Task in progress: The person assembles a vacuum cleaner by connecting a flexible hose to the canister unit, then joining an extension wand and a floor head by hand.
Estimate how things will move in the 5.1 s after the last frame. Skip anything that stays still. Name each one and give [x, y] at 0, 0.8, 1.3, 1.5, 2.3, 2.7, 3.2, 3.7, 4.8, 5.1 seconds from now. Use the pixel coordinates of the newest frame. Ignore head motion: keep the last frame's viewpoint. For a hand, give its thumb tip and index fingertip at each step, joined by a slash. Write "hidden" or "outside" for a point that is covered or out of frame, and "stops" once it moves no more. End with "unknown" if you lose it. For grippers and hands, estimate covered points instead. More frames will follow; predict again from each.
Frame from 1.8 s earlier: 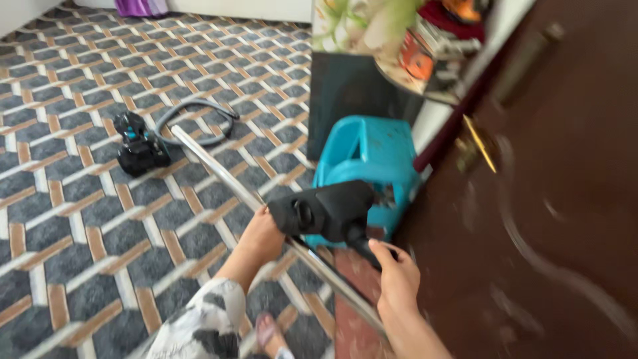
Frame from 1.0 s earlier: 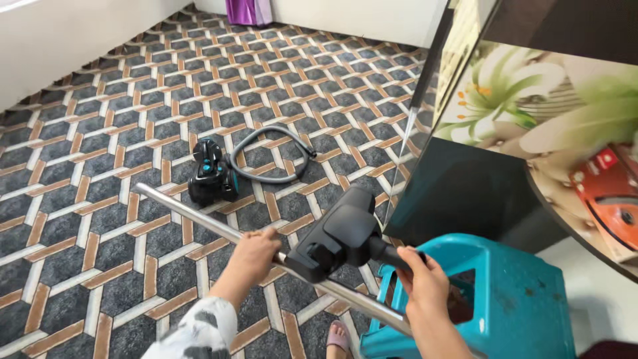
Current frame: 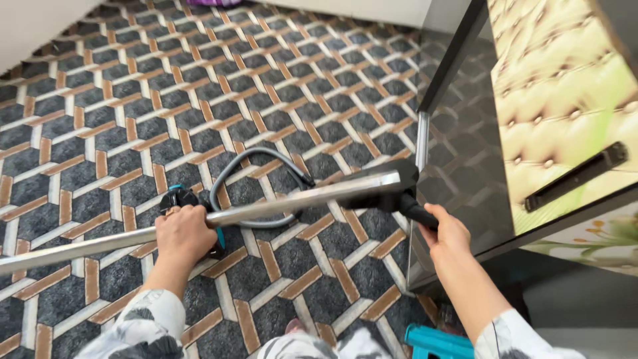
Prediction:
silver metal extension wand: [211, 219] [288, 192] [309, 202] [310, 204] [314, 200] [315, 191] [309, 174] [317, 149] [289, 152] [271, 144]
black vacuum floor head: [384, 194] [376, 180] [371, 195] [369, 197] [361, 201] stops
left hand: [207, 226]/[204, 224] [284, 162]/[283, 159] [311, 163]/[310, 160] [313, 167]/[310, 164] [311, 160]/[310, 158] [293, 150]/[296, 145] [248, 151]/[253, 141] [261, 131]/[255, 130] [258, 118]/[256, 118] [249, 113]/[243, 111]
right hand: [428, 204]/[434, 209] [391, 189]/[395, 191] [382, 199]/[385, 201] [375, 198]/[380, 201] [382, 150]/[376, 156] [378, 103]/[366, 110] [396, 71]/[368, 85] [385, 14]/[368, 34] [322, 129]/[325, 125] [329, 154]/[330, 148]

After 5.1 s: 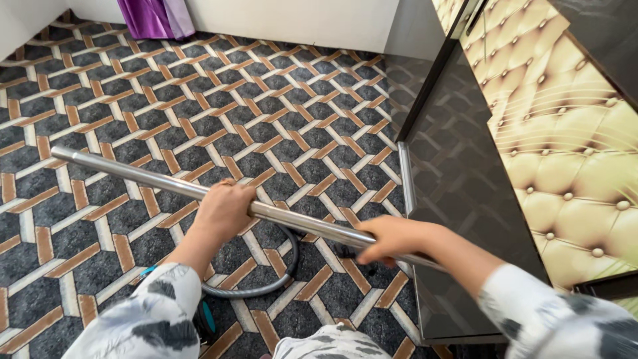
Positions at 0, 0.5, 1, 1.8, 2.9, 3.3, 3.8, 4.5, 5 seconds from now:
silver metal extension wand: [265, 210] [325, 220] [352, 262] [331, 222] [311, 251] stops
left hand: [256, 210]/[248, 208] [274, 200]/[250, 189] [299, 238]/[293, 228] [276, 250]/[274, 244] [316, 323]/[305, 312] outside outside outside/[15, 354] [80, 334]/[84, 308]
right hand: [365, 261]/[360, 247] [411, 292]/[418, 290] [361, 294]/[368, 302] [338, 255]/[338, 258] [389, 305]/[387, 311] [341, 329]/[323, 333] [203, 333]/[189, 343] [205, 337]/[196, 344] [209, 341]/[212, 344]

